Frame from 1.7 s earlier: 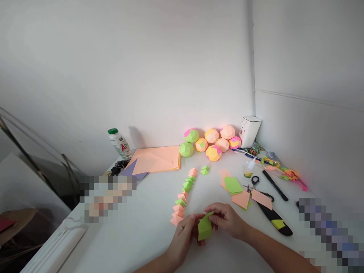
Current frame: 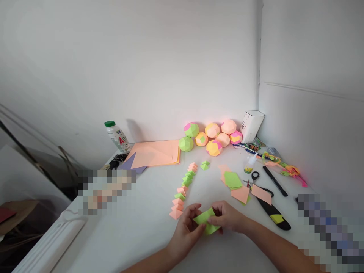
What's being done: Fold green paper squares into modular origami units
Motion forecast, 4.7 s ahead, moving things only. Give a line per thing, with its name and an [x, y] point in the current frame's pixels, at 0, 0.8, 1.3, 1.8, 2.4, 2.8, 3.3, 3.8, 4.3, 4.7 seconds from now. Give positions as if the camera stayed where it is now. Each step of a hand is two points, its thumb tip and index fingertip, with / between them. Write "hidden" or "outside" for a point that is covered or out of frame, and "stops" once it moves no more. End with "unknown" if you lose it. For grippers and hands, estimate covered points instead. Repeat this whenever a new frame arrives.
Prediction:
left hand: [205, 222]/[201, 207] [202, 220]/[204, 208] [201, 219]/[203, 207] [205, 220]/[210, 215] [207, 221]/[212, 223] [206, 222]/[212, 226] [206, 221]/[211, 227] [205, 220]/[205, 228] [206, 220]/[206, 226] [204, 218]/[208, 220]
right hand: [206, 220]/[211, 221] [207, 218]/[213, 219] [207, 216]/[215, 219] [207, 219]/[214, 217] [208, 220]/[212, 216] [208, 220]/[213, 217] [209, 216]/[213, 216] [210, 209]/[213, 216] [207, 217]/[206, 218] [207, 216]/[204, 219]

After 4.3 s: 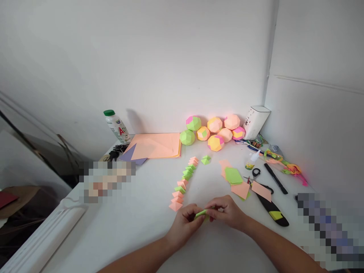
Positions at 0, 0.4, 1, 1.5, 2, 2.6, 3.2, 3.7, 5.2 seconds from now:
left hand: [206, 215]/[205, 220] [204, 212]/[208, 214] [204, 213]/[208, 220] [201, 212]/[203, 220] [203, 213]/[198, 222] [203, 210]/[200, 215] [202, 210]/[198, 218] [202, 211]/[197, 218] [200, 208]/[198, 219]
right hand: [207, 212]/[206, 213] [207, 210]/[204, 214] [207, 211]/[207, 217] [207, 209]/[208, 214] [211, 212]/[212, 215] [207, 208]/[206, 214] [207, 210]/[206, 218] [209, 211]/[209, 220] [205, 213]/[214, 214]

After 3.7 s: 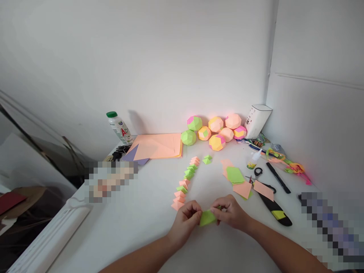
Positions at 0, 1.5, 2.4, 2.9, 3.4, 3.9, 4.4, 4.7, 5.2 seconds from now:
left hand: [204, 210]/[199, 217] [202, 207]/[200, 218] [204, 215]/[208, 204] [206, 213]/[209, 207] [207, 214]/[211, 210] [207, 214]/[210, 218] [207, 212]/[206, 218] [207, 212]/[206, 217] [206, 212]/[204, 222]
right hand: [211, 210]/[212, 219] [207, 212]/[216, 213] [209, 216]/[214, 216] [208, 211]/[213, 209] [209, 211]/[210, 210] [209, 211]/[212, 213] [209, 210]/[206, 212] [209, 210]/[208, 213] [209, 210]/[209, 215]

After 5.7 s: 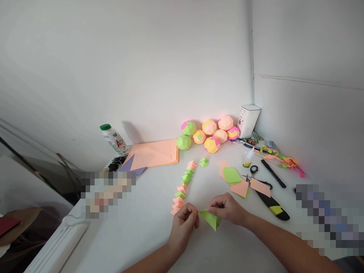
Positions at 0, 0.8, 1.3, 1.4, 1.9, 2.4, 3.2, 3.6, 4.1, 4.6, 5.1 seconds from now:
green origami paper: [210, 219] [207, 216] [204, 213] [206, 215] [205, 215] [203, 217] [201, 215] [201, 215] [201, 216] [200, 215] [203, 220]
left hand: [197, 209]/[196, 218] [202, 213]/[199, 219] [199, 208]/[197, 205] [199, 208]/[197, 205] [199, 208]/[196, 204] [199, 209]/[198, 203] [203, 216]/[204, 206] [204, 216]/[204, 207] [204, 216]/[204, 208] [202, 213]/[202, 206] [203, 214]/[205, 221]
right hand: [208, 210]/[210, 216] [212, 208]/[214, 207] [207, 211]/[204, 211] [207, 211]/[204, 210] [207, 209]/[202, 208] [206, 213]/[203, 210] [206, 213]/[203, 214] [207, 212]/[203, 213] [207, 213]/[203, 213] [205, 218]/[202, 214] [207, 214]/[205, 217]

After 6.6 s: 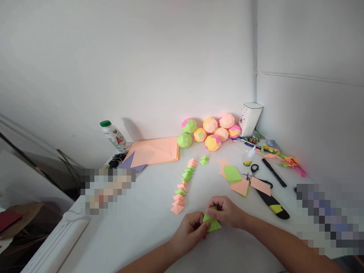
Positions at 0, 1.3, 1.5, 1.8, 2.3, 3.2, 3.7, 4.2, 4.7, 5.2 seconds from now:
green origami paper: [212, 222] [204, 214] [204, 213] [204, 214] [204, 214] [205, 210] [204, 212] [202, 216] [200, 208] [200, 208]
left hand: [210, 222]/[202, 232] [205, 214]/[203, 206] [205, 214]/[203, 205] [206, 216]/[204, 207] [207, 215]/[205, 209] [205, 213]/[210, 216] [205, 213]/[209, 215] [204, 212]/[199, 222] [200, 208]/[205, 218] [198, 204]/[200, 217]
right hand: [206, 213]/[211, 215] [207, 211]/[206, 210] [208, 210]/[205, 210] [207, 211]/[205, 213] [207, 212]/[205, 215] [206, 212]/[205, 215] [205, 213]/[207, 217] [205, 213]/[207, 220] [210, 210]/[204, 213] [209, 214]/[204, 212]

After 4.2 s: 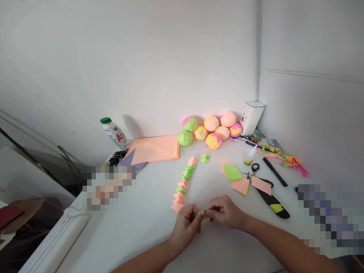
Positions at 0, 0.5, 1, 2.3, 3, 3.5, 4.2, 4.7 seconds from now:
green origami paper: [202, 214] [201, 206] [201, 206] [202, 213] [202, 212] [205, 212] stops
left hand: [205, 210]/[199, 220] [200, 207]/[206, 216] [199, 203]/[200, 215] [202, 204]/[201, 220] [204, 211]/[209, 220] [207, 214]/[213, 221] [207, 211]/[205, 221] [206, 212]/[202, 223]
right hand: [205, 212]/[208, 218] [211, 209]/[205, 211] [209, 212]/[204, 210] [207, 214]/[203, 215] [205, 213]/[207, 219] [204, 214]/[207, 213] [206, 212]/[208, 215] [211, 216]/[214, 217]

